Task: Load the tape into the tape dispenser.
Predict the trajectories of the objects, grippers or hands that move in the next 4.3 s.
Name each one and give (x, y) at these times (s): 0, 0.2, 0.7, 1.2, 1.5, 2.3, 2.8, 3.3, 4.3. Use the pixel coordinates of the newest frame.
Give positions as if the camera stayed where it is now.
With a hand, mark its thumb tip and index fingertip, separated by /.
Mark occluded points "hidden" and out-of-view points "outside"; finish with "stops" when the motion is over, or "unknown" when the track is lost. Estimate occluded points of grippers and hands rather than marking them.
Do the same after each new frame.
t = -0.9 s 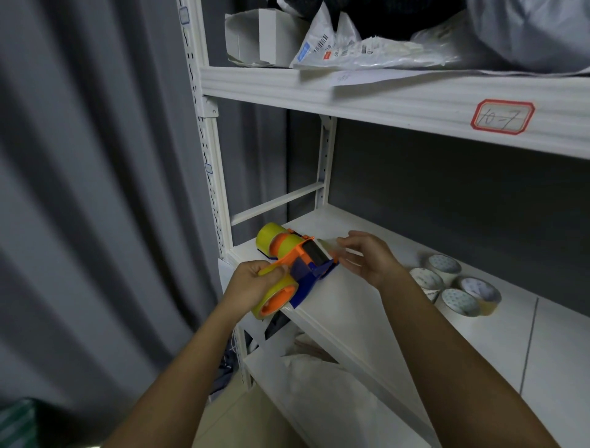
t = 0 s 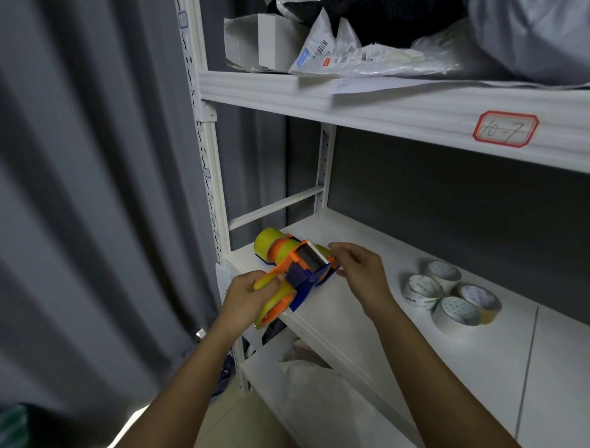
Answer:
blue and orange tape dispenser with yellow tape: (292, 280) (292, 280) (297, 275) (300, 270) (297, 269) (296, 264) (291, 272) (296, 280) (347, 274)
left hand: (280, 274)/(282, 279) (280, 274)/(283, 280) (286, 269)/(289, 276) (289, 264)/(292, 271) (287, 263)/(290, 271) (281, 258)/(285, 261) (277, 264)/(281, 272) (281, 262)/(287, 271) (303, 276)/(307, 277)
right hand: (334, 245)/(328, 245) (327, 245)/(322, 249) (332, 239)/(330, 237) (336, 233)/(329, 230) (337, 227)/(328, 223) (326, 232)/(314, 229) (343, 238)/(336, 227) (318, 258)/(315, 242) (339, 256)/(345, 272)

